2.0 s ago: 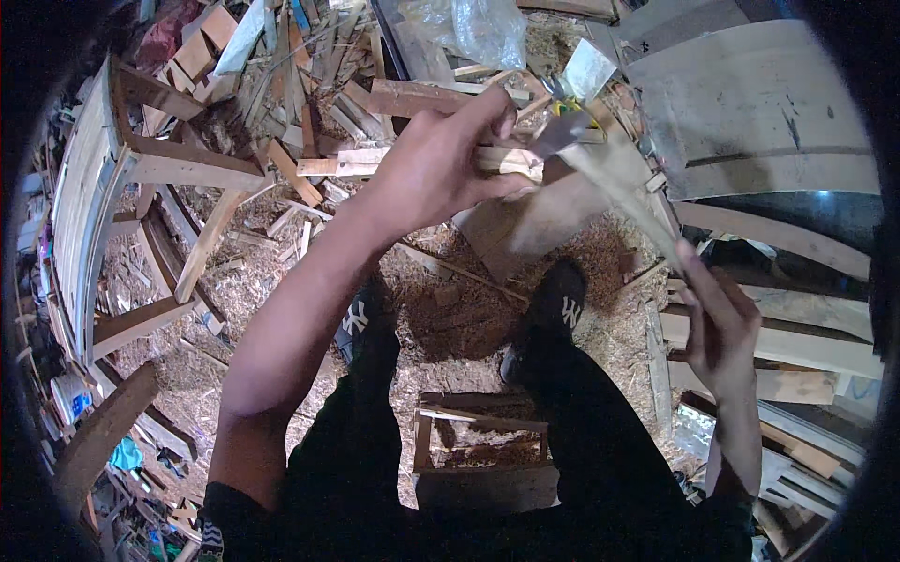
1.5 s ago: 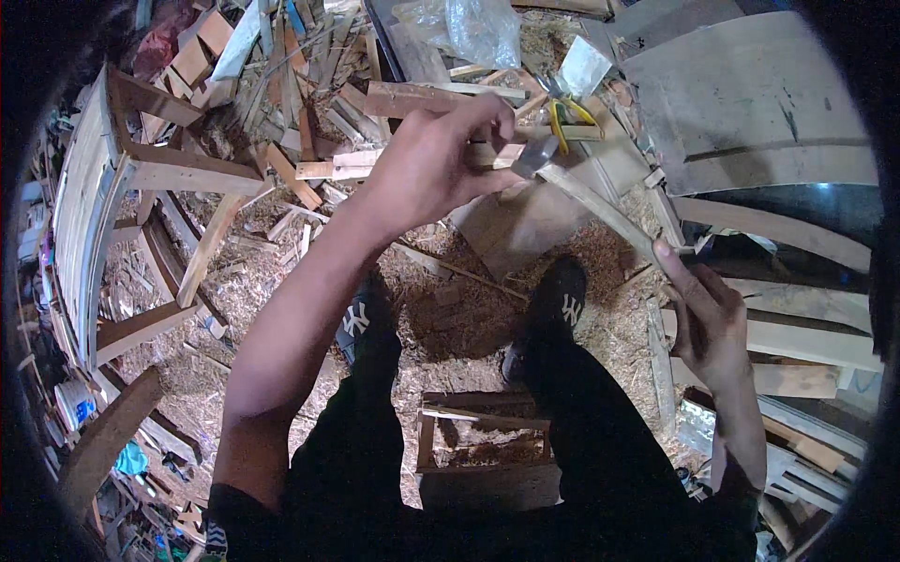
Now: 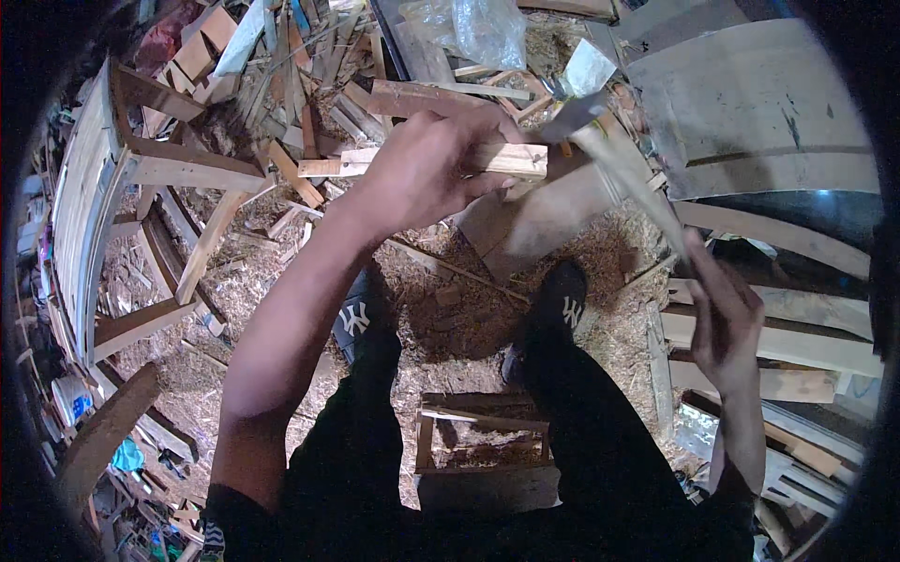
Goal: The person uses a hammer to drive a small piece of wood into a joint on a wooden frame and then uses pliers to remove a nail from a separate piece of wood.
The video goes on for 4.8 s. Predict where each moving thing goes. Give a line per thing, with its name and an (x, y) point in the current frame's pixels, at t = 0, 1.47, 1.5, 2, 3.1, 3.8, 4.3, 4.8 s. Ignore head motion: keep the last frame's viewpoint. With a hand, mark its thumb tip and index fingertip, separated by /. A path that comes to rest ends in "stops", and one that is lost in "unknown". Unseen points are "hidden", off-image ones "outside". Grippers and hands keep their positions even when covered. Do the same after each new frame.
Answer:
hammer: (627, 176) (755, 170) (682, 177) (732, 176) (603, 186) (607, 161) (557, 153) (550, 141)
U-shaped wooden frame: (475, 160) (481, 155) (477, 156) (476, 153) (474, 160) (471, 156) (476, 119) (419, 209)
left hand: (499, 180)/(502, 138) (492, 172)/(487, 121) (492, 172)/(489, 121) (492, 169)/(488, 121) (491, 166)/(482, 98) (486, 170)/(502, 128) (462, 85)/(464, 58) (347, 82)/(360, 98)
right hand: (697, 284)/(689, 228) (698, 286)/(687, 234) (697, 286)/(687, 233) (717, 289)/(748, 244) (688, 287)/(670, 233) (625, 235)/(628, 205) (564, 176)/(568, 161) (510, 190)/(498, 195)

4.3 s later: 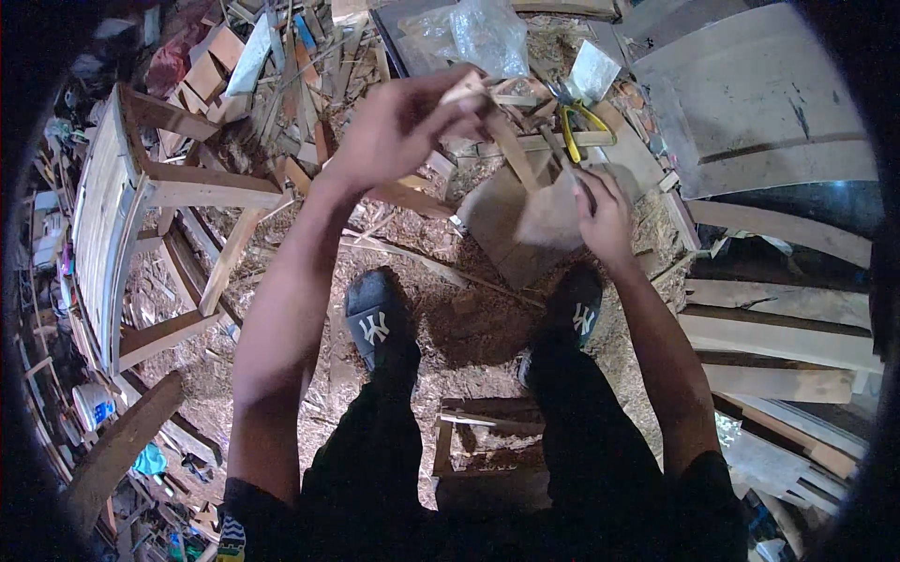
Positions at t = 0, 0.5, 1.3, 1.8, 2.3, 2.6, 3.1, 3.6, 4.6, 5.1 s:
U-shaped wooden frame: (485, 133) (439, 220) (454, 230) (464, 252) (469, 270) (478, 252) (488, 251) (487, 249) (489, 272) (487, 273)
left hand: (469, 102)/(470, 73) (361, 100)/(375, 115) (390, 121)/(411, 126) (429, 169)/(421, 173) (436, 194)/(435, 210) (410, 166)/(438, 193) (400, 159)/(436, 189) (402, 161)/(437, 191) (423, 211)/(431, 214) (379, 193)/(386, 194)
right hand: (580, 183)/(584, 168) (527, 198)/(516, 204) (586, 160)/(584, 156) (577, 139)/(574, 129) (586, 144)/(573, 144) (567, 152)/(533, 157) (583, 147)/(549, 173) (573, 150)/(540, 174) (531, 220)/(549, 200) (544, 181)/(551, 158)

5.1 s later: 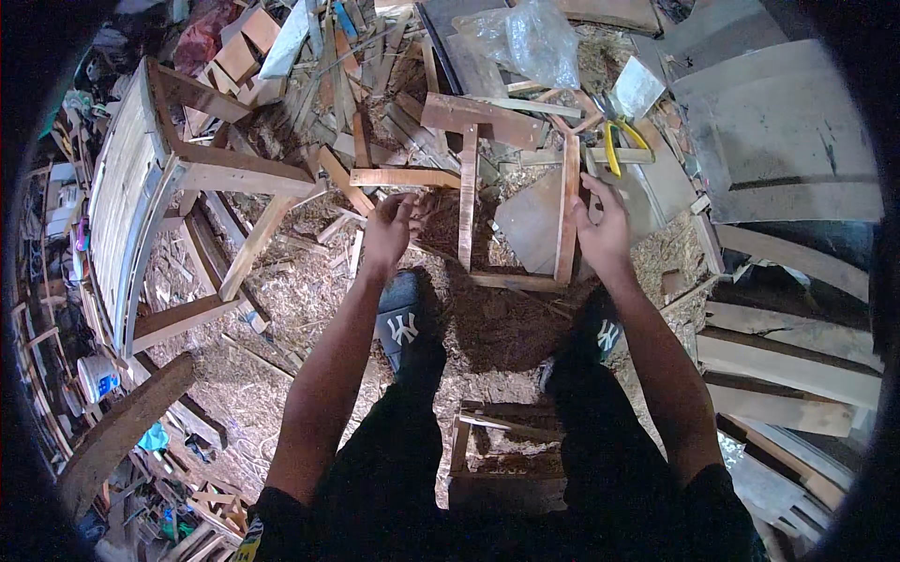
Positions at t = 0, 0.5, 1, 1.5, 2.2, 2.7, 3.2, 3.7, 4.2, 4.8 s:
curved wooden slat with tapered end: (404, 177) (404, 177) (410, 171) (416, 173) (412, 170) (373, 185) stops
short flat wooden slat: (345, 183) (345, 183) (345, 183) (345, 183) (345, 183) (345, 183) (345, 183) (338, 175) (328, 167) (329, 169)
left hand: (410, 193)/(416, 194) (403, 159)/(407, 159) (388, 184)/(379, 164) (379, 188)/(364, 180) (357, 191)/(348, 175) (326, 223)/(316, 210) (320, 223)/(316, 217) (348, 184)/(330, 189) (326, 170)/(342, 163) (327, 172)/(347, 164)
right hand: (578, 195)/(587, 172) (536, 172)/(533, 153) (574, 163)/(568, 147) (618, 169)/(616, 160) (625, 158)/(620, 144) (563, 148)/(556, 132) (490, 158)/(479, 142) (453, 169)/(440, 154) (482, 174)/(468, 158) (485, 172)/(469, 156)

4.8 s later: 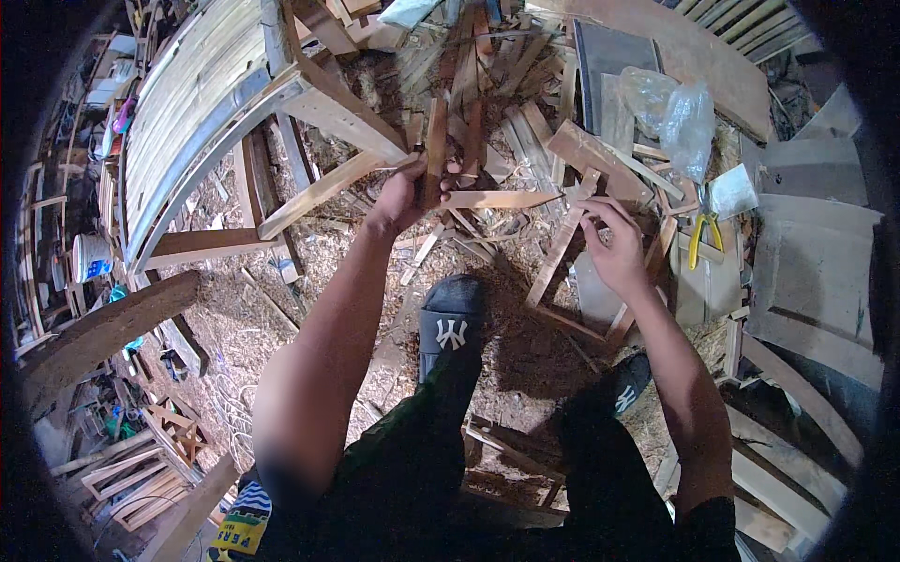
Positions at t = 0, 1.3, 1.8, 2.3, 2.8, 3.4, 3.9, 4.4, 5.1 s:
short flat wooden slat: (436, 149) (524, 204) (528, 201) (523, 201) (523, 198) (525, 198) (524, 197) (524, 210) (494, 237)
left hand: (429, 149)/(451, 149) (467, 179)/(479, 188) (470, 186)/(479, 187) (468, 188)/(472, 169) (464, 184)/(468, 164) (456, 179)/(462, 153) (459, 185)/(461, 137) (461, 192)/(470, 156) (442, 232)/(448, 225)
right hand: (590, 220)/(583, 199) (575, 212)/(572, 192) (573, 215)/(572, 197) (569, 214)/(571, 197) (574, 212)/(574, 191) (575, 215)/(579, 198) (577, 221)/(588, 215) (576, 223)/(582, 217) (551, 231)/(548, 224)

